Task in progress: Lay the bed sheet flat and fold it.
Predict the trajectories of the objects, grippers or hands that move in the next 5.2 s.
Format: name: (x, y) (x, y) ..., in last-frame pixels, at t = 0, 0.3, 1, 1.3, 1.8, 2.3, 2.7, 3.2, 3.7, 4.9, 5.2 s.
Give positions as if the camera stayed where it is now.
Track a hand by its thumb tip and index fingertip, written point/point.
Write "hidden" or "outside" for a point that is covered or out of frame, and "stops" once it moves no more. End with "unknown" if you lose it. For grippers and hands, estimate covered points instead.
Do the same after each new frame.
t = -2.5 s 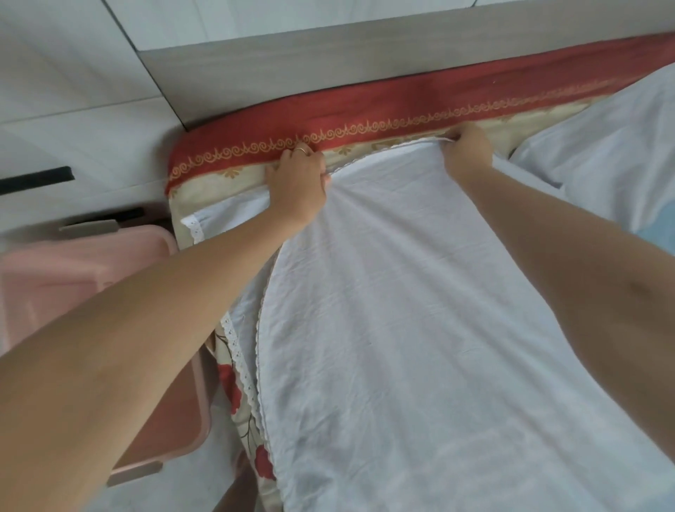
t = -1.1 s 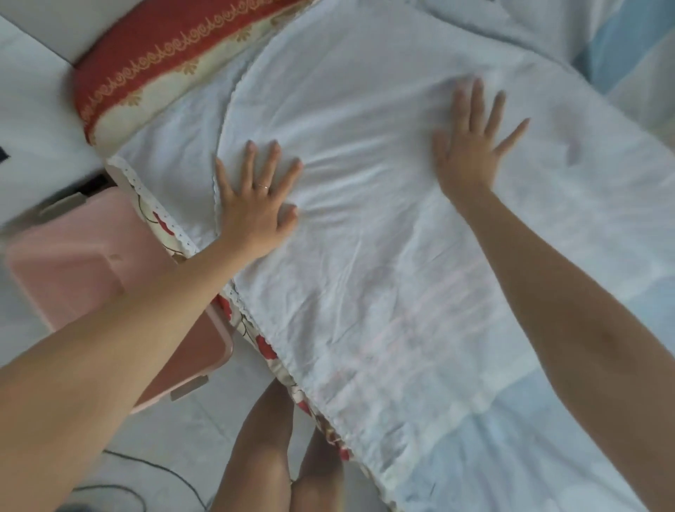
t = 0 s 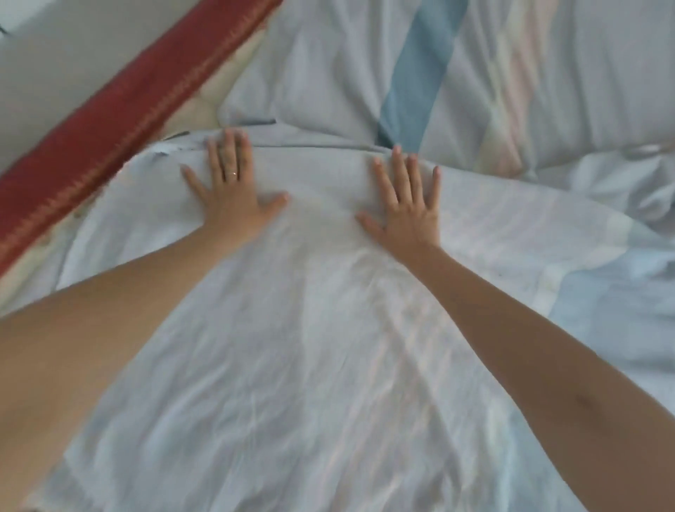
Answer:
pale blue-grey striped bed sheet: (359, 274) (364, 184) (409, 85) (415, 73) (406, 100) (385, 94) (395, 75) (427, 98) (436, 108) (499, 167) (518, 175)
left hand: (287, 193)/(241, 135) (291, 129)/(218, 98) (297, 118)/(211, 64) (296, 118)/(211, 62) (291, 125)/(213, 72) (209, 108)/(201, 114) (205, 104)/(192, 97) (283, 130)/(262, 56) (294, 136)/(265, 50) (440, 130)/(434, 76) (478, 138)/(404, 67)
right hand: (361, 210)/(381, 162) (354, 124)/(381, 97) (364, 125)/(382, 102) (363, 90)/(379, 67) (307, 22)/(282, 3) outside outside (461, 36)/(457, 32) (426, 21)/(443, 0) (611, 175)/(619, 155) (598, 154)/(600, 163)

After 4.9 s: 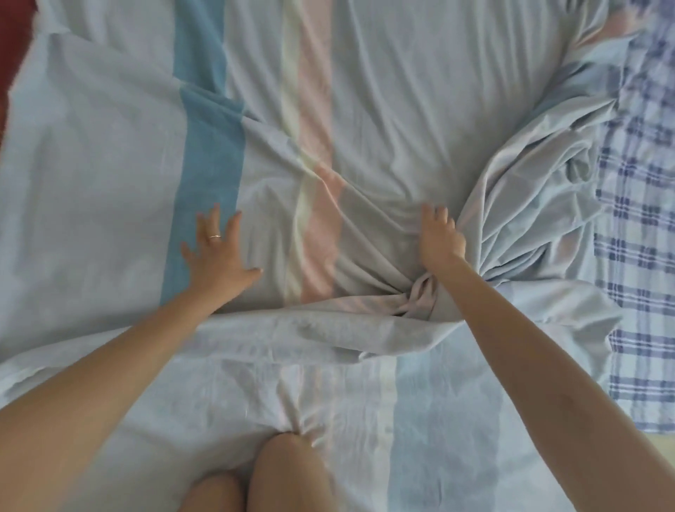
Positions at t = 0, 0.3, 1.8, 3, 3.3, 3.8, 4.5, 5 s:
pale blue-grey striped bed sheet: (327, 274) (352, 256) (357, 220) (307, 214) (307, 198) (253, 188) (179, 150) (177, 127)
left hand: (259, 269)/(232, 212) (299, 253)/(200, 202) (306, 240)/(201, 194) (118, 171)/(116, 159) (143, 276)/(158, 221) (30, 219)/(33, 218) (12, 200)/(7, 215) (22, 205)/(21, 220)
right hand: (424, 236)/(429, 208) (419, 195)/(426, 196) (478, 163)/(487, 161) (292, 108)/(300, 86) (305, 228)/(271, 203) (245, 89)/(241, 94) (78, 25)/(87, 27) (105, 26)/(91, 19)

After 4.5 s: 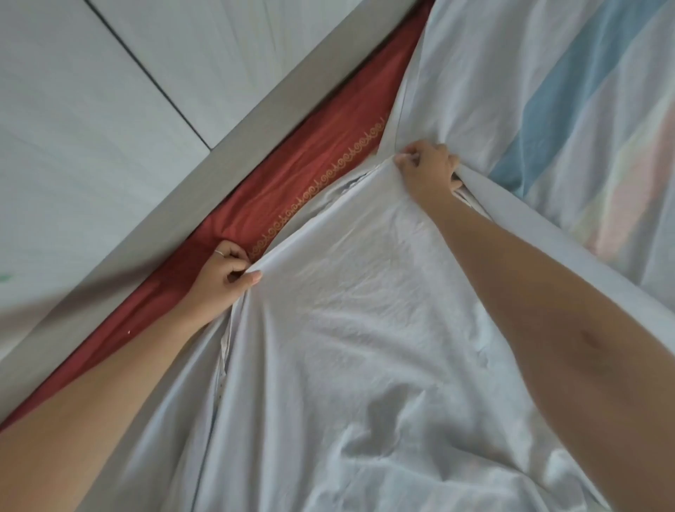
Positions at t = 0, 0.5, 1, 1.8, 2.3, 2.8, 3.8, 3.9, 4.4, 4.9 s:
pale blue-grey striped bed sheet: (422, 306) (435, 286) (452, 275) (415, 315) (377, 386) (320, 461) (281, 479) (280, 480) (276, 478) (273, 470)
left hand: (262, 272)/(249, 282) (259, 270)/(249, 281) (260, 271)/(251, 283) (229, 377)/(209, 336) (183, 483)/(183, 461) outside outside outside outside (93, 457)/(93, 451)
right hand: (401, 152)/(403, 151) (422, 161)/(412, 148) (365, 159)/(377, 153) (353, 168)/(370, 159) (234, 388)/(201, 398) (183, 443)/(167, 406) (138, 410)/(151, 387) (130, 412)/(154, 390) (136, 427)/(126, 401) (105, 401)/(112, 394)

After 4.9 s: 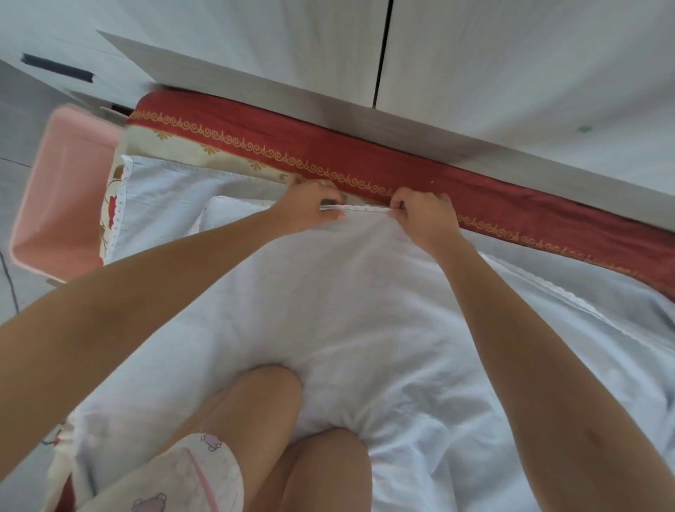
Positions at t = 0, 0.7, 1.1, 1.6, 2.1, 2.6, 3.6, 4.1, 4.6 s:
pale blue-grey striped bed sheet: (401, 348) (450, 379) (475, 388) (498, 394) (501, 395) (558, 457) (510, 469) outside outside
left hand: (346, 211)/(340, 206) (364, 208)/(365, 196) (371, 209)/(370, 203) (403, 218)/(401, 210) (477, 229)/(471, 223) (475, 308)/(479, 260) (448, 355)/(478, 260) (484, 466)/(507, 464) outside/(525, 507)
right hand: (395, 201)/(395, 201) (522, 263)/(530, 250) (612, 283)/(600, 275) (601, 271)/(599, 268) (598, 262)/(603, 267) (436, 385)/(452, 352) (569, 465)/(596, 486) outside outside

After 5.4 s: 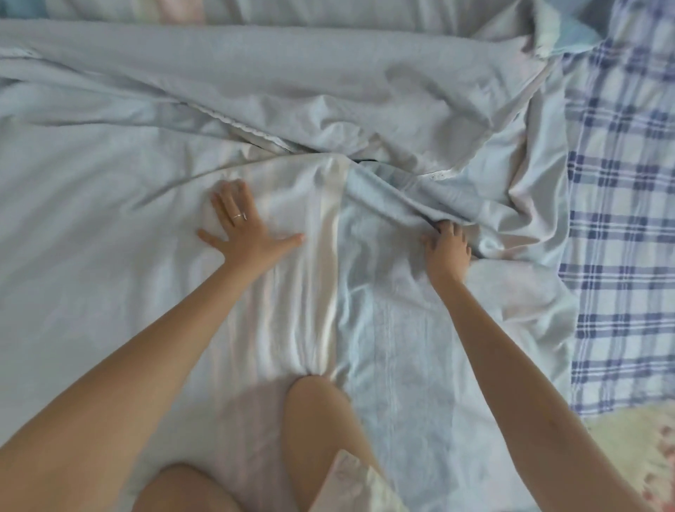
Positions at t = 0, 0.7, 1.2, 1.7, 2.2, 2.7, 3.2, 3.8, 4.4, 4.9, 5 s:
pale blue-grey striped bed sheet: (306, 211) (345, 200) (352, 214) (345, 242) (403, 320) (463, 368) (502, 436) (501, 393) (470, 321) (396, 195) (405, 196)
left hand: (306, 237)/(238, 182) (344, 223)/(244, 175) (334, 230)/(246, 180) (331, 223)/(257, 187) (456, 384)/(446, 339) (522, 440)/(522, 366) (556, 427)/(524, 358) (557, 426)/(520, 357) (456, 395)/(469, 358) (391, 284)/(405, 236) (390, 256)/(391, 213)
right hand: (424, 233)/(443, 226) (346, 297)/(339, 271) (400, 263)/(440, 244) (397, 259)/(442, 235) (463, 445)/(456, 415) outside outside (527, 441)/(522, 417) (508, 399)/(534, 382) (531, 247)/(562, 243) (518, 242)/(550, 232)

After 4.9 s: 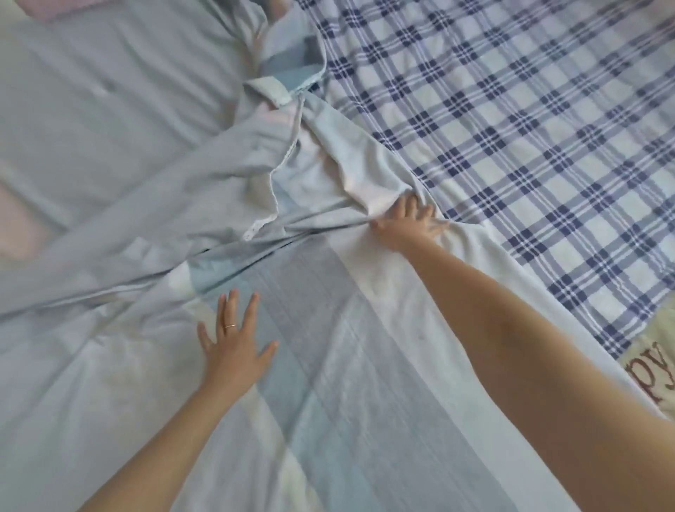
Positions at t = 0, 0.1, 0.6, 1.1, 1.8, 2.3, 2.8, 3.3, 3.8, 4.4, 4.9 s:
pale blue-grey striped bed sheet: (232, 264) (214, 262) (211, 268) (181, 237) (171, 208) (192, 191) (180, 209) (148, 222) (162, 237) (189, 229) (197, 218)
left hand: (274, 337)/(249, 289) (247, 315)/(224, 281) (226, 248)/(199, 201) (167, 175)/(168, 194) (202, 130)/(167, 103) (176, 75)/(175, 69) (139, 186)/(113, 167) (134, 220)/(134, 172) (182, 224)/(149, 189) (224, 232)/(141, 228) (226, 234)/(143, 225)
right hand: (377, 216)/(406, 192) (347, 223)/(371, 195) (279, 261)/(288, 262) (278, 262)/(287, 261) (276, 262)/(285, 264) (280, 263)/(288, 263) (280, 260)/(291, 262) (274, 261)/(285, 259) (281, 262)/(293, 263) (267, 264)/(276, 261) (304, 127)/(314, 131)

